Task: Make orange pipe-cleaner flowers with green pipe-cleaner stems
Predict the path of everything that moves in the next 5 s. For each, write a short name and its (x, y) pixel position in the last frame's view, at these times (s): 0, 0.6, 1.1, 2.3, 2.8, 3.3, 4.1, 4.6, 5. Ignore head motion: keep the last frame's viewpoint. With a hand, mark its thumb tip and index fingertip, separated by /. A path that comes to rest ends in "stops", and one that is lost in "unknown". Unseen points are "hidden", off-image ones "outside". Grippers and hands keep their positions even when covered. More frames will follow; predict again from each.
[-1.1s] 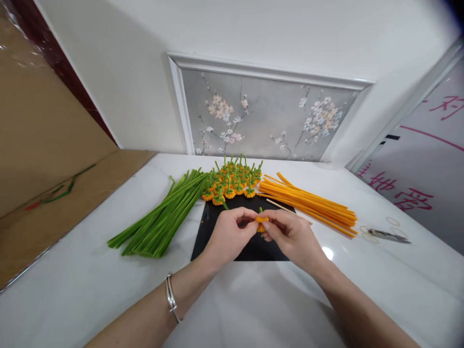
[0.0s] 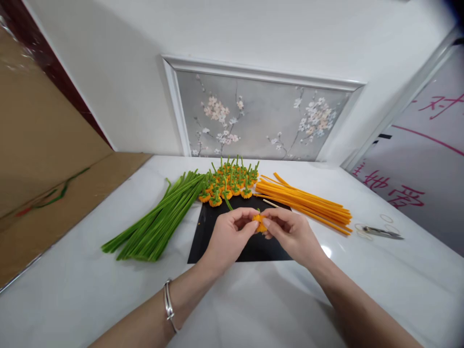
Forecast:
left hand: (261, 222)/(263, 216) (262, 226)/(263, 210) (261, 226)/(266, 214) (259, 227)/(267, 212) (262, 228)/(268, 220) (257, 226)/(269, 216) (260, 228)/(266, 215) (267, 234)/(270, 209) (259, 227)/(263, 206)
right hand: (263, 220)/(259, 220) (272, 214)/(262, 206) (267, 222)/(261, 215) (263, 221)/(267, 216) (263, 221)/(270, 216) (259, 222)/(262, 221) (267, 223)/(264, 213) (268, 222)/(264, 220) (270, 216)/(270, 215)

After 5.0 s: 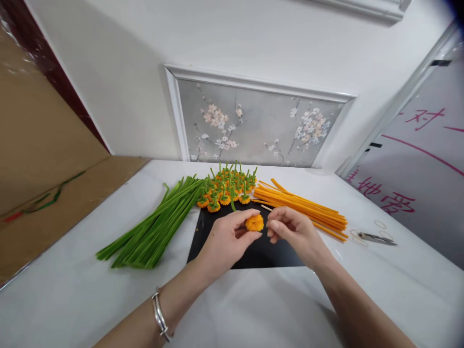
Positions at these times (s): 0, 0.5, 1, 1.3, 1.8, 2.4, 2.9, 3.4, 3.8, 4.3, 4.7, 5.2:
orange pipe-cleaner flower with green stem: (254, 223) (259, 224) (256, 224) (257, 225) (255, 225) (257, 224) (253, 223) (250, 217) (253, 228) (258, 234) (251, 228) (251, 223)
left hand: (258, 233)/(262, 213) (260, 234)/(261, 215) (260, 226)/(260, 223) (259, 224)/(259, 220) (255, 217)/(258, 217) (257, 221)/(258, 214) (259, 231)/(261, 220) (246, 221)/(249, 208) (258, 224)/(255, 221) (265, 230)/(261, 235) (257, 219)/(256, 224) (252, 217)/(253, 218)
right hand: (270, 222)/(269, 221) (261, 228)/(263, 227) (262, 225)/(256, 222) (262, 223)/(254, 220) (258, 224)/(257, 221) (260, 225)/(255, 219) (260, 225)/(253, 218) (264, 226)/(258, 222) (268, 225)/(260, 229) (266, 225)/(261, 223) (262, 236)/(262, 245) (263, 232)/(257, 236)

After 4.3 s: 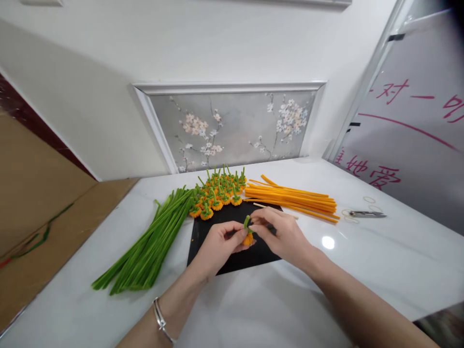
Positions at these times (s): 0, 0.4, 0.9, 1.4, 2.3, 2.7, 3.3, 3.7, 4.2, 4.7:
orange pipe-cleaner flower with green stem: (248, 236) (242, 231) (241, 226) (244, 228) (249, 231) (244, 228) (248, 228) (249, 237) (247, 228) (250, 231)
left hand: (253, 231)/(252, 236) (245, 222)/(246, 226) (241, 220)/(243, 221) (244, 226)/(247, 224) (246, 231)/(252, 227) (247, 235)/(251, 222) (250, 235)/(255, 220) (248, 236)/(259, 234) (242, 232)/(254, 230) (244, 233)/(253, 234)
right hand: (255, 225)/(250, 225) (253, 237)/(256, 246) (254, 233)/(250, 238) (255, 233)/(252, 237) (248, 228)/(254, 233) (247, 227)/(249, 233) (249, 225)/(254, 233) (257, 230)/(251, 235) (256, 221)/(257, 230) (258, 229)/(253, 237)

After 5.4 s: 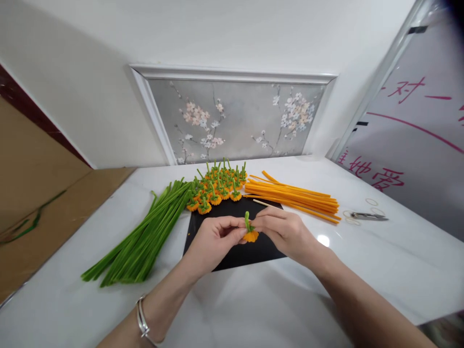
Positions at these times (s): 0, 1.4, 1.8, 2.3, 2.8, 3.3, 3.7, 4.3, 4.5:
orange pipe-cleaner flower with green stem: (250, 233) (248, 222) (245, 219) (244, 221) (244, 225) (246, 227) (247, 244) (247, 230) (247, 232)
left hand: (251, 232)/(253, 231) (245, 222)/(246, 213) (247, 224)/(246, 212) (246, 225)/(244, 223) (243, 226)/(247, 224) (245, 228)/(247, 226) (255, 237)/(251, 237) (243, 230)/(251, 235) (243, 231)/(250, 236)
right hand: (261, 226)/(251, 230) (260, 206)/(263, 215) (248, 223)/(252, 224) (253, 226)/(251, 228) (253, 229)/(250, 233) (251, 227)/(248, 225) (257, 231)/(248, 237) (247, 227)/(256, 240) (251, 232)/(255, 242)

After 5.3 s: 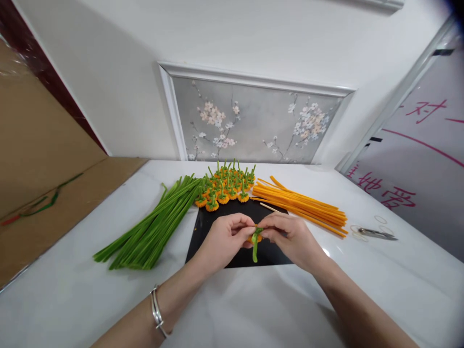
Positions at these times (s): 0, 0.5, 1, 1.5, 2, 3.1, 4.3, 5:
orange pipe-cleaner flower with green stem: (256, 238) (256, 239) (253, 227) (252, 226) (254, 230) (253, 236) (250, 227) (252, 232)
left hand: (260, 228)/(257, 231) (263, 232)/(259, 234) (259, 225)/(260, 217) (251, 214)/(260, 218) (255, 226)/(253, 230) (256, 228)/(257, 237) (250, 222)/(257, 229) (254, 222)/(250, 232)
right hand: (264, 230)/(257, 232) (267, 229)/(257, 233) (267, 220)/(263, 219) (260, 232)/(261, 222) (258, 232)/(261, 224) (260, 233)/(259, 233) (261, 221)/(262, 234) (266, 230)/(254, 232)

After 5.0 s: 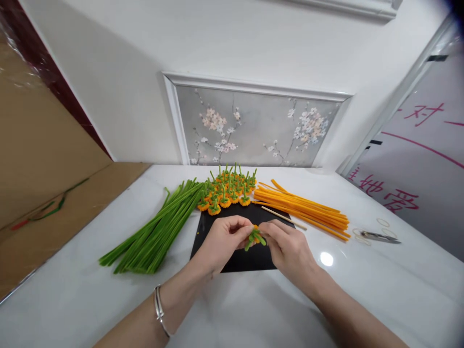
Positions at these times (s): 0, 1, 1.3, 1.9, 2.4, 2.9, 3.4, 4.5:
orange pipe-cleaner flower with green stem: (254, 235) (254, 248) (255, 245) (253, 225) (257, 233) (258, 236) (260, 241) (259, 246)
left hand: (257, 225)/(253, 235) (260, 236)/(256, 246) (261, 234)/(256, 241) (249, 214)/(249, 222) (258, 232)/(256, 233) (259, 231)/(259, 235) (262, 233)/(263, 239) (262, 234)/(262, 243)
right hand: (268, 233)/(257, 235) (267, 239)/(257, 245) (269, 237)/(257, 239) (264, 233)/(261, 232) (267, 232)/(260, 237) (268, 238)/(262, 245) (259, 233)/(263, 237) (266, 237)/(263, 243)

